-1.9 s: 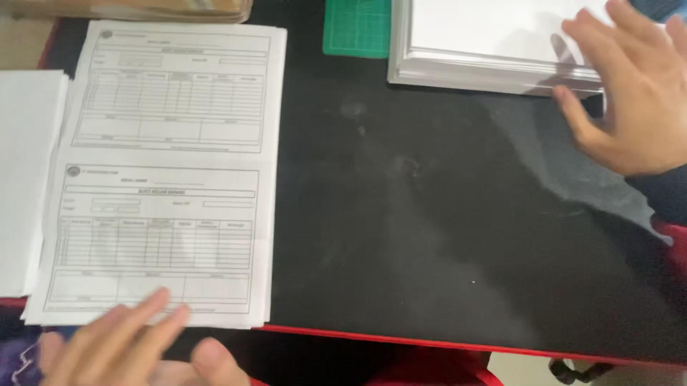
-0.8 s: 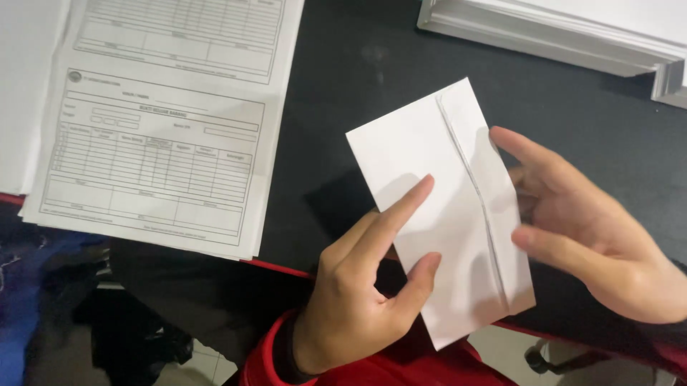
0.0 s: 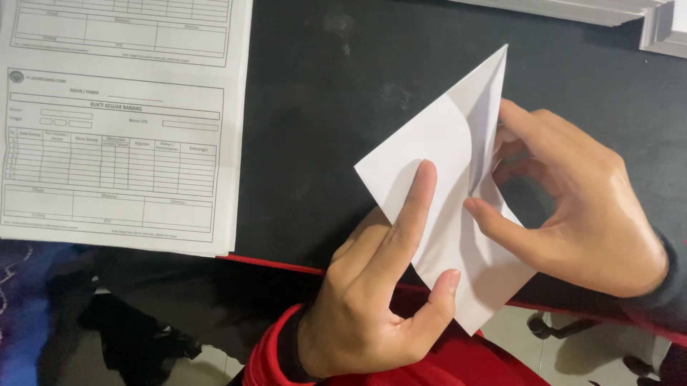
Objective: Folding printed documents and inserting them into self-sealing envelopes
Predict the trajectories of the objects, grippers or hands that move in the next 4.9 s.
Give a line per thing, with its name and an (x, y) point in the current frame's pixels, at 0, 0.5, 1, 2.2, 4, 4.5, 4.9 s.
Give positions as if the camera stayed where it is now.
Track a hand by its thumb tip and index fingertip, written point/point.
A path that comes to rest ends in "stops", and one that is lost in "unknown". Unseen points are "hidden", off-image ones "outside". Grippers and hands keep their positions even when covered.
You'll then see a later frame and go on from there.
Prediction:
white self-sealing envelope: (451, 193) (453, 191) (413, 168) (371, 187) (368, 151) (374, 142) (363, 154)
printed form with long lined table: hidden hidden hidden (532, 151) hidden (526, 101) (526, 101)
left hand: (450, 269)/(422, 186) (449, 239)/(410, 149) (392, 217)/(347, 135) (344, 196)/(294, 121) (397, 274)/(390, 286) (389, 255)/(377, 206) (387, 244)/(353, 173)
right hand: (468, 199)/(478, 110) (487, 191)/(457, 139) (493, 181)/(484, 147) (590, 135)/(549, 125) unknown

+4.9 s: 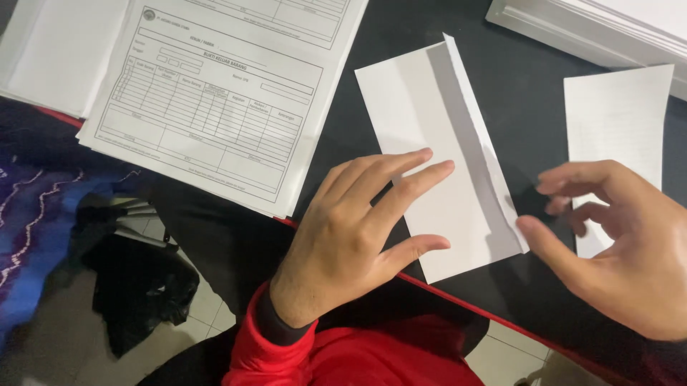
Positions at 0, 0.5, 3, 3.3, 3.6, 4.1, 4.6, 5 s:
white self-sealing envelope: (440, 161) (446, 182) (113, 15) (94, 11) (95, 7) (95, 7) hidden hidden
printed form with long lined table: (617, 145) (617, 145) hidden hidden hidden (593, 204) (628, 170) (581, 183)
left hand: (453, 246)/(447, 170) (449, 255)/(445, 190) outside outside outside (488, 247)/(486, 198) (551, 230)/(530, 134) (464, 216)/(537, 180)
right hand: (524, 219)/(537, 190) (554, 213)/(542, 214) unknown

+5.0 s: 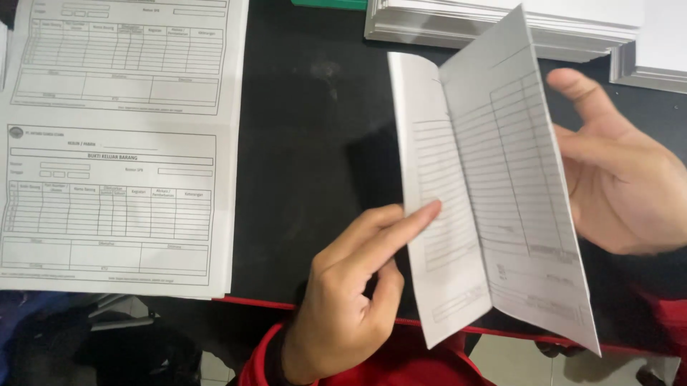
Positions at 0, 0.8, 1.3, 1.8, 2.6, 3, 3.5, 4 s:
printed form with long lined table: (483, 188) (447, 215) (433, 200) (434, 184) (448, 188) (444, 192) (442, 182) (451, 190)
left hand: (384, 252)/(432, 207) (348, 259)/(362, 248) (290, 256)/(318, 243) (281, 230)/(267, 206) (462, 266)/(466, 241) (456, 284)/(461, 217) (417, 275)/(400, 187) (470, 262)/(492, 162)
right hand: (551, 137)/(547, 84) (515, 201)/(530, 112) (544, 156)/(557, 165) (613, 171)/(643, 191) (636, 199)/(611, 192) (455, 254)/(407, 191) (476, 266)/(447, 154) (479, 271)/(469, 135)

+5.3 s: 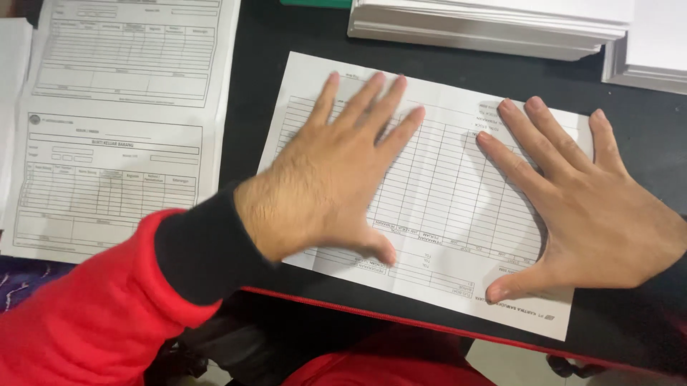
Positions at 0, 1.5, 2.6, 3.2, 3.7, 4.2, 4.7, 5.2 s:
printed form with long lined table: (429, 195) (424, 185) (484, 258) (279, 294) (144, 261) (168, 135) (90, 144) (109, 142)
left hand: (394, 268)/(422, 106) (565, 320)/(556, 223) outside outside (18, 365)/outside (17, 287)/outside (31, 249)/outside (29, 285)/(6, 249)
right hand: (488, 302)/(482, 133) (544, 128)/(546, 103) (579, 150)/(551, 97) unknown

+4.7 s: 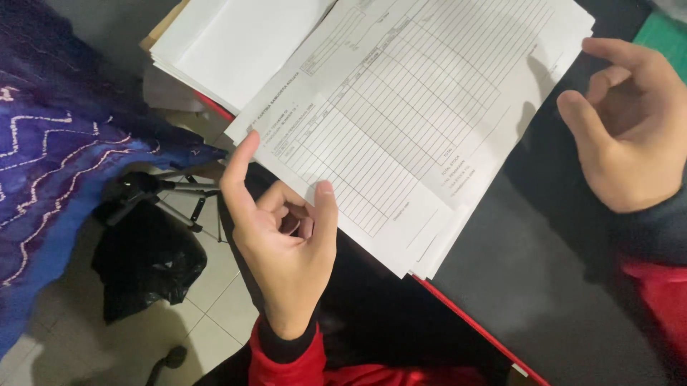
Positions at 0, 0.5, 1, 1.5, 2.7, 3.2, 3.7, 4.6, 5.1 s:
printed form with long lined table: (413, 107) (401, 107) (406, 109) (404, 109) (405, 87) stops
left hand: (319, 185)/(259, 139) (321, 230)/(284, 166) (322, 207)/(303, 143) (320, 201)/(320, 151) (307, 198)/(315, 154) (323, 195)/(320, 151) (383, 170)/(327, 105) outside (676, 366)/outside
right hand: (566, 88)/(587, 46) (491, 136)/(495, 77) (513, 127)/(508, 77) (490, 138)/(473, 95) (438, 93)/(431, 50) unknown

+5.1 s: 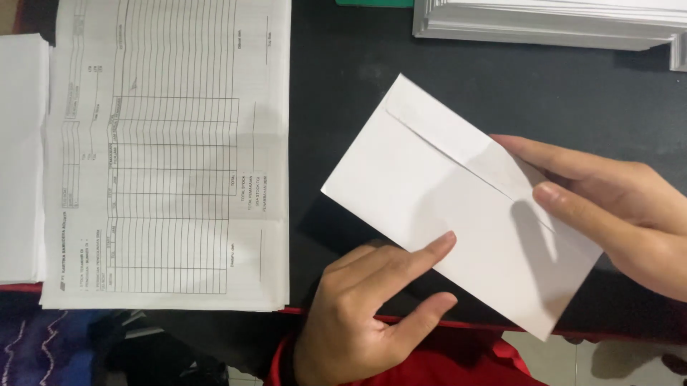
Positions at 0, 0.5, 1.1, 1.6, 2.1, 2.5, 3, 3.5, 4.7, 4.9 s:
white self-sealing envelope: (462, 204) (466, 181) (486, 209) (497, 211) (448, 187) (447, 207) (454, 204) (451, 225) (450, 234) (429, 223)
left hand: (456, 293)/(446, 238) (487, 314)/(470, 240) (481, 291)/(472, 254) (420, 320)/(420, 247) (427, 258)/(419, 210) (432, 256)/(418, 206) (431, 258)/(417, 203) (433, 264)/(417, 198) (421, 262)/(425, 213) (404, 253)/(409, 208)
right hand: (540, 191)/(496, 139) (497, 230)/(485, 172) (556, 216)/(523, 212) (591, 187)/(571, 111) (511, 218)/(493, 202) (510, 228)/(472, 203) (501, 229)/(489, 225) (506, 207)/(481, 195) (507, 222)/(490, 219) (588, 151)/(576, 179)

